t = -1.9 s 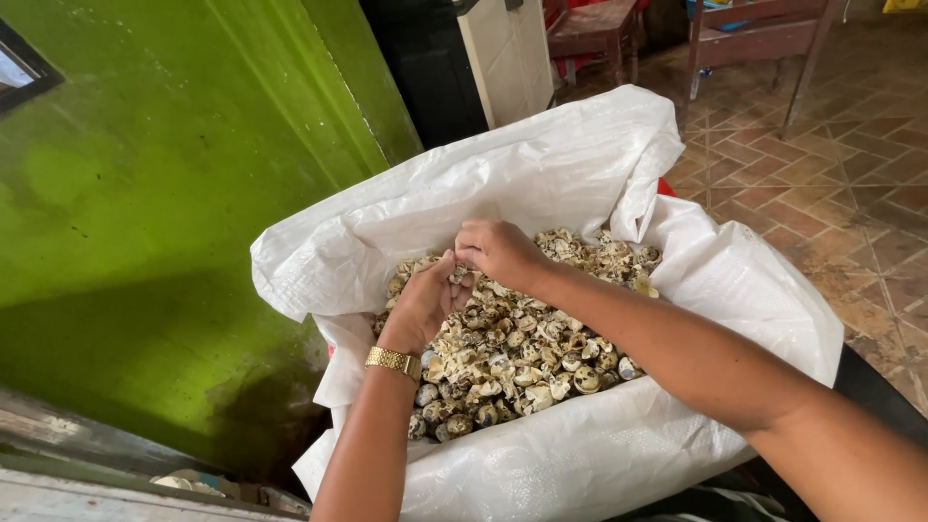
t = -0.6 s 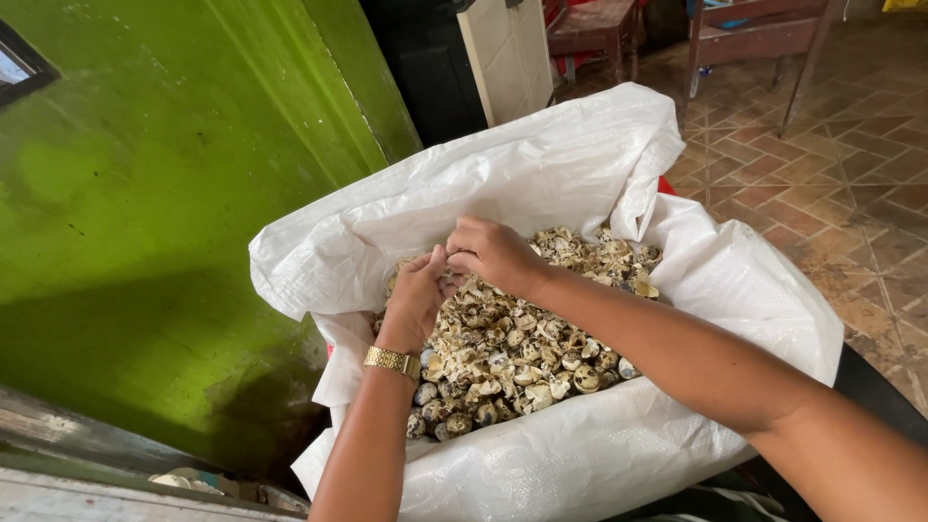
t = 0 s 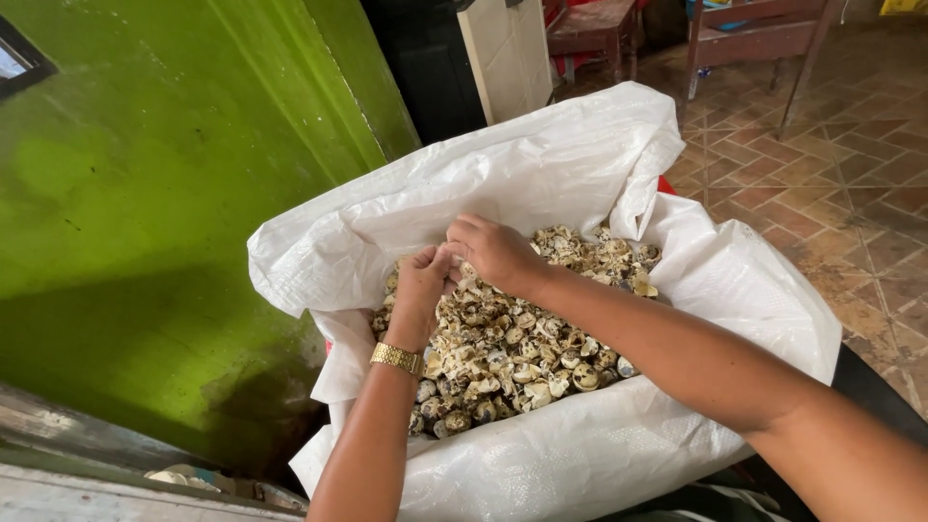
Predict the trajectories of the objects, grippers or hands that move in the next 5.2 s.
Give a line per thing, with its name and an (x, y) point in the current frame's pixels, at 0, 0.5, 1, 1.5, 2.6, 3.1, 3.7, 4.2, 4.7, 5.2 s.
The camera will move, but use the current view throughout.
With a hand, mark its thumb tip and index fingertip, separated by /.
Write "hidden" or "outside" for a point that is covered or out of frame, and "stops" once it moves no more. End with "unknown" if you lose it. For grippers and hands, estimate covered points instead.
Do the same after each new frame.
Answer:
bunch of broken quail eggshells: (455, 262) (452, 261) (446, 259) (450, 274) (460, 242) (458, 241) (455, 240) (452, 237) (443, 242) (437, 244)
left hand: (445, 246)/(458, 263) (443, 244)/(462, 264) (443, 253)/(452, 255) (459, 290)/(443, 279) (470, 256)/(450, 236) (466, 247)/(452, 241) (453, 252)/(455, 253) (458, 258)/(461, 251) (451, 245)/(450, 264) (445, 238)/(444, 263)
right hand: (449, 250)/(455, 251) (447, 259)/(457, 257) (470, 230)/(493, 240) (491, 296)/(461, 288) (452, 234)/(462, 247) (466, 238)/(456, 235) (456, 235)/(462, 237) (462, 234)/(466, 240) (458, 234)/(457, 231) (451, 245)/(451, 241)

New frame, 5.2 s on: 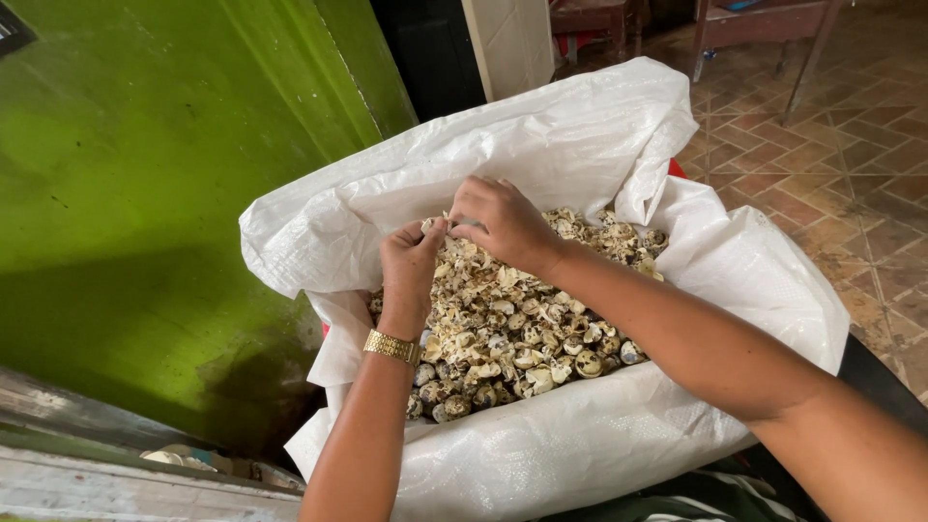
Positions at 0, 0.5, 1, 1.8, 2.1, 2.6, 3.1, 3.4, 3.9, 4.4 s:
bunch of broken quail eggshells: (436, 225) (435, 225) (439, 226) (442, 232) (443, 229) (460, 263) (485, 245) (477, 238) (462, 239) (467, 235)
left hand: (445, 219)/(443, 245) (443, 217)/(445, 237) (452, 225)/(454, 244) (454, 238)/(448, 257) (452, 239)/(451, 257) (444, 269)/(449, 266) (495, 271)/(482, 245) (483, 242)/(475, 237) (457, 234)/(471, 239) (464, 234)/(459, 240)
right hand: (451, 227)/(451, 222) (454, 226)/(465, 228) (458, 222)/(470, 237) (467, 218)/(491, 232) (476, 228)/(496, 247) (495, 325)/(474, 323) (504, 249)/(505, 258) (483, 260)/(481, 263) (463, 244)/(468, 243) (467, 227)/(460, 221)

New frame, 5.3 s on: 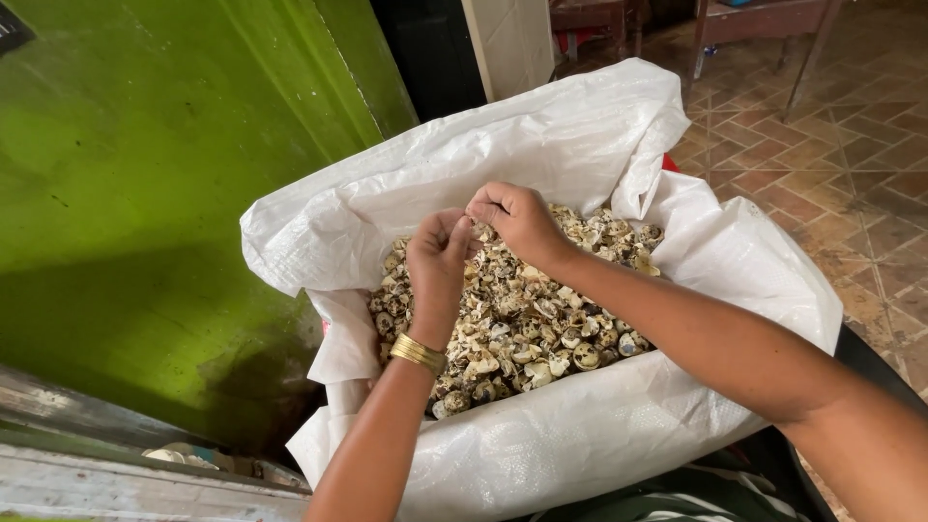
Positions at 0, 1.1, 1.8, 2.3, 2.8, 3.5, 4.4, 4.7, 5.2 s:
bunch of broken quail eggshells: (476, 226) (478, 222) (473, 235) (460, 236) (467, 232) (478, 228) (510, 247) (480, 233) (473, 228)
left hand: (464, 222)/(466, 221) (468, 215)/(489, 250) (459, 221)/(478, 258) (444, 221)/(467, 253) (457, 225)/(474, 248) (467, 224)/(481, 253) (496, 282)/(473, 269) (503, 274)/(488, 274) (456, 253)/(461, 260)
right hand: (468, 206)/(468, 215) (478, 215)/(482, 231) (475, 225)/(475, 239) (457, 232)/(467, 237) (469, 218)/(468, 222) (474, 209)/(472, 208) (537, 235)/(558, 237) (455, 262)/(488, 227) (493, 217)/(506, 236)

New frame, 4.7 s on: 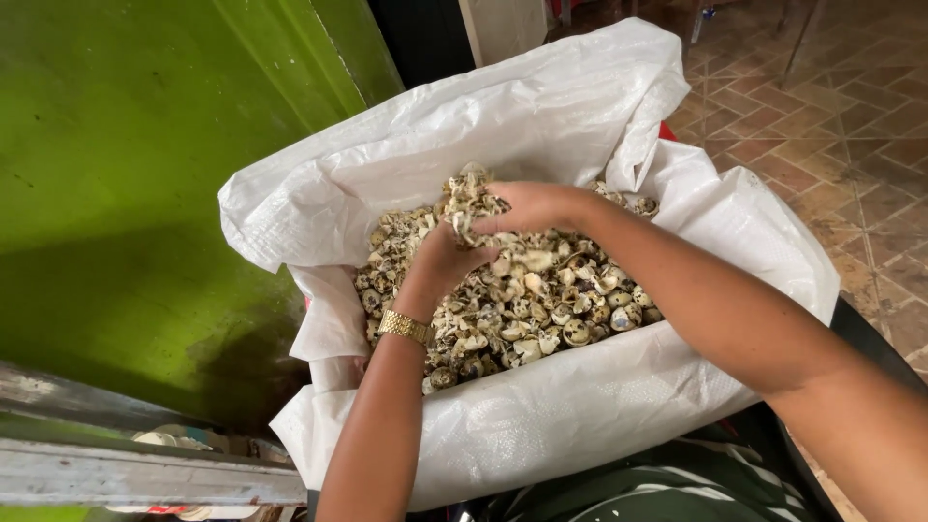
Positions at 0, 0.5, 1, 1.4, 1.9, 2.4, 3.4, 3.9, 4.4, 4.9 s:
bunch of broken quail eggshells: (471, 206) (465, 200) (460, 205) (543, 221) (602, 202) (549, 204) (460, 207) (458, 204) (432, 222) (482, 205)
left hand: (497, 248)/(481, 249) (447, 227)/(453, 235) (435, 221)/(419, 201) (571, 249)/(545, 194) (615, 236)/(593, 219) (544, 215)/(544, 213) (453, 207)/(467, 221) (436, 199)/(451, 227) (432, 228)/(436, 215) (458, 228)/(443, 224)
right hand: (446, 236)/(480, 199) (485, 189)/(499, 208) (513, 214)/(475, 185) (526, 215)/(509, 200) (590, 216)/(584, 212) (544, 214)/(522, 198) (465, 204)/(477, 216) (475, 189)/(488, 202) (471, 302)/(458, 291) (491, 223)/(483, 203)

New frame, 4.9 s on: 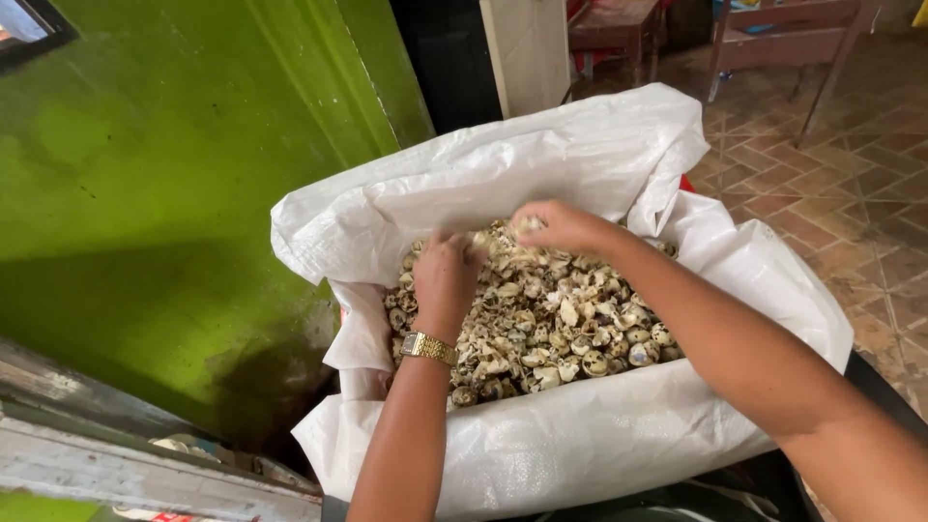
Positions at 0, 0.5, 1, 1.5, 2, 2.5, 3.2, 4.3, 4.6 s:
bunch of broken quail eggshells: (508, 233) (500, 232) (493, 231) (492, 237) (496, 240) (489, 238) (487, 238) (441, 238) (481, 255)
left hand: (483, 254)/(469, 249) (504, 267)/(489, 241) (491, 266)/(492, 252) (483, 256)/(496, 262) (487, 262)/(492, 241) (491, 245)/(500, 257) (498, 258)/(492, 237) (456, 239)/(444, 236) (440, 251)/(448, 242)
right hand: (516, 249)/(509, 231) (511, 244)/(499, 214) (487, 226)/(490, 216) (497, 235)/(499, 246) (501, 227)/(502, 233) (499, 250)/(487, 234) (519, 210)/(508, 208) (494, 233)/(492, 218) (518, 292)/(498, 278)

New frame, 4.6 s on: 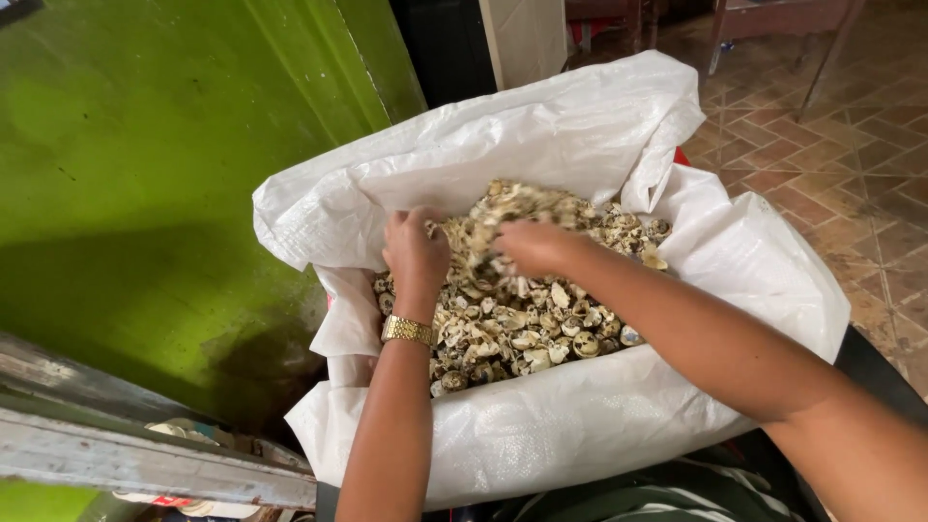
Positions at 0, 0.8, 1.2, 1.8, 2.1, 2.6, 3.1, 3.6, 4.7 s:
bunch of broken quail eggshells: (478, 235) (497, 213) (495, 214) (490, 225) (485, 215) (486, 221) (482, 214) (496, 210) (477, 207)
left hand: (437, 232)/(445, 222) (508, 244)/(483, 232) (500, 231)/(486, 234) (497, 231)/(493, 229) (474, 217)/(483, 244) (470, 214)/(482, 240) (472, 217)/(483, 226) (478, 218)/(484, 225) (470, 217)/(477, 228)
right hand: (517, 272)/(496, 259) (499, 224)/(486, 208) (496, 232)/(477, 221) (486, 215)/(490, 229) (475, 224)/(475, 218) (479, 221)/(476, 220) (487, 200)/(478, 208) stops

